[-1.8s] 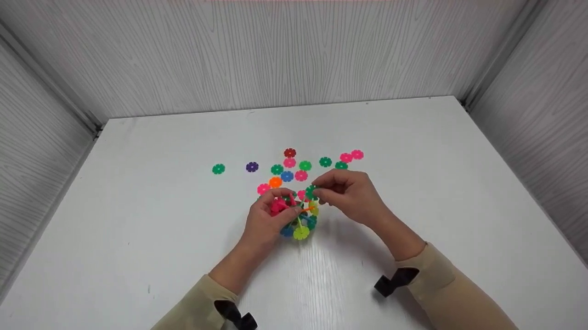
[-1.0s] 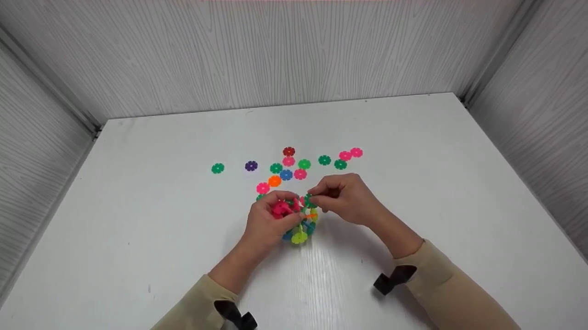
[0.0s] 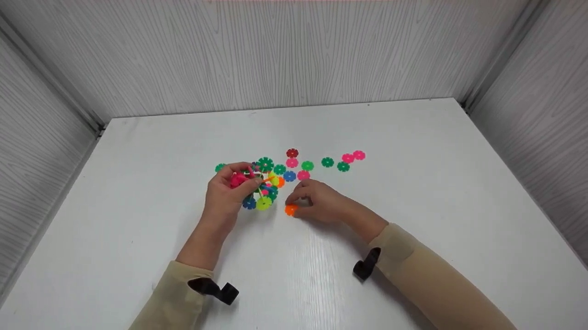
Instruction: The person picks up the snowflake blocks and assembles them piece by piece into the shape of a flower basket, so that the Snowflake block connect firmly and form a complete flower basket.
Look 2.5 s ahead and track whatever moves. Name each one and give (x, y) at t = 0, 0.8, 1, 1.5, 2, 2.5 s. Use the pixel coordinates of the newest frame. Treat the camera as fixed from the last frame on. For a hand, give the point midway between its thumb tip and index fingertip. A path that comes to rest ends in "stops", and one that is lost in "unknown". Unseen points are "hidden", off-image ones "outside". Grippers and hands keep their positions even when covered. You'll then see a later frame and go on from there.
multicolored snowflake block basket assembly: (256, 185) (287, 206) (287, 206) (288, 209) (290, 209) (296, 214)
dark green snowflake block: (266, 165) (291, 184) (291, 184) (294, 189) (296, 189) (293, 195)
orange snowflake block: (291, 210) (308, 188) (307, 189) stops
left hand: (253, 168) (283, 191) (283, 192) (285, 195) (288, 195) (296, 192)
right hand: (286, 206) (307, 181) (304, 182) (304, 188) (303, 185) (304, 183)

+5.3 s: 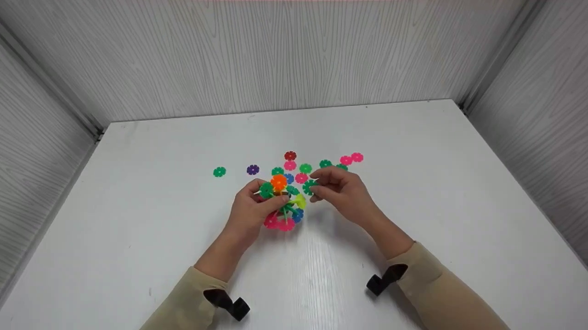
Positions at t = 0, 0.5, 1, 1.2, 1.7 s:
dark green snowflake block: (266, 191) (275, 197) (277, 199) (278, 199) (280, 194)
orange snowflake block: (278, 183) (287, 188) (291, 191) stops
dark green snowflake block: (310, 187) (303, 192) stops

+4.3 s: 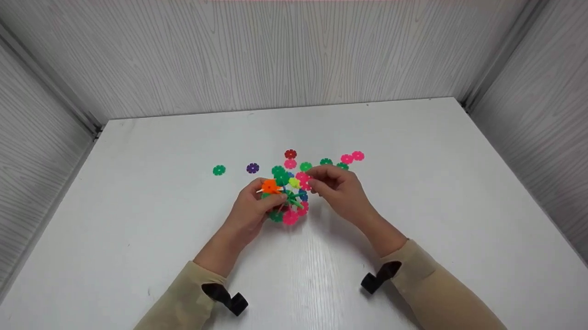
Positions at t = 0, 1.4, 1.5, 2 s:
multicolored snowflake block basket assembly: (287, 198) (296, 211) (298, 210) (278, 197)
orange snowflake block: (270, 186) (280, 198) (280, 198) hidden
dark green snowflake block: (281, 178) (289, 189) (290, 190) (264, 180)
pink snowflake block: (307, 183) (304, 190) (305, 189) (280, 177)
left hand: (280, 186) (286, 192) (289, 190) (264, 180)
right hand: (303, 175) (301, 180) (301, 180) (311, 164)

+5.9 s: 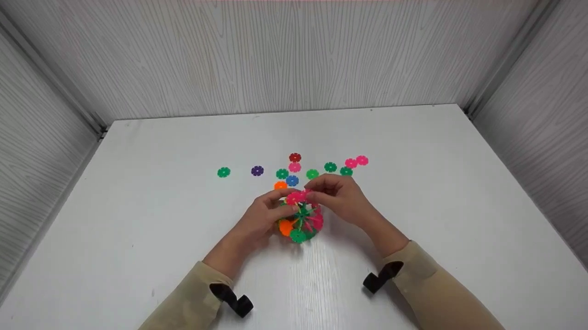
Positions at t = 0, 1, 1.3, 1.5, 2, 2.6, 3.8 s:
multicolored snowflake block basket assembly: (300, 216) (294, 211) (293, 211) (293, 209) (294, 205) (295, 212) (297, 214)
pink snowflake block: (293, 198) (285, 192) (284, 192) (282, 190) (280, 189) (280, 200) hidden
pink snowflake block: (304, 196) (300, 191) (299, 191) (297, 188) (293, 183) (291, 192) (291, 194)
light green snowflake block: (312, 174) (312, 176) (316, 183) (319, 190) (318, 186) (307, 193) (306, 194)
left hand: (295, 195) (285, 190) (284, 189) (283, 188) (281, 185) (291, 192) (292, 194)
right hand: (303, 187) (308, 170) (308, 179) (311, 186) (312, 180) (302, 187) (305, 184)

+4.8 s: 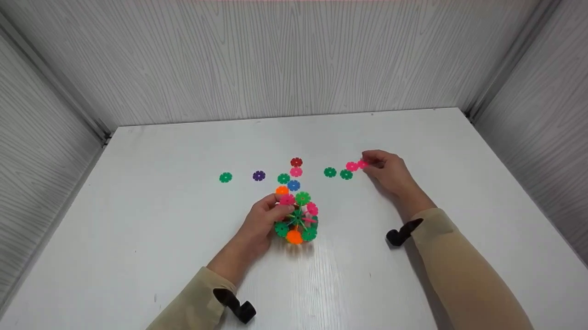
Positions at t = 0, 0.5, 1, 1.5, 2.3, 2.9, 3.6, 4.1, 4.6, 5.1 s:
multicolored snowflake block basket assembly: (297, 218) (296, 217) (297, 216) (296, 215) (298, 216) (299, 214) (292, 205) (287, 198) (289, 204) (294, 209)
pink snowflake block: (288, 201) (286, 200) (282, 200) (281, 200) (283, 199) (284, 199) (275, 193) (267, 191) (265, 202) hidden
light green snowflake block: (302, 199) (301, 197) (296, 195) (295, 194) (296, 194) (297, 193) (288, 186) (278, 180) (275, 192) (277, 196)
pink snowflake block: (363, 164) (365, 174) (321, 191) (312, 193) (310, 196) (310, 197) (303, 188) (294, 179) (290, 184) (291, 188)
left hand: (290, 199) (290, 200) (289, 199) (289, 199) (288, 200) (290, 199) (282, 191) (276, 186) (279, 190) (284, 190)
right hand: (360, 157) (356, 170) (313, 189) (307, 191) (307, 194) (306, 193) (303, 194) (303, 193) (304, 193) (308, 190)

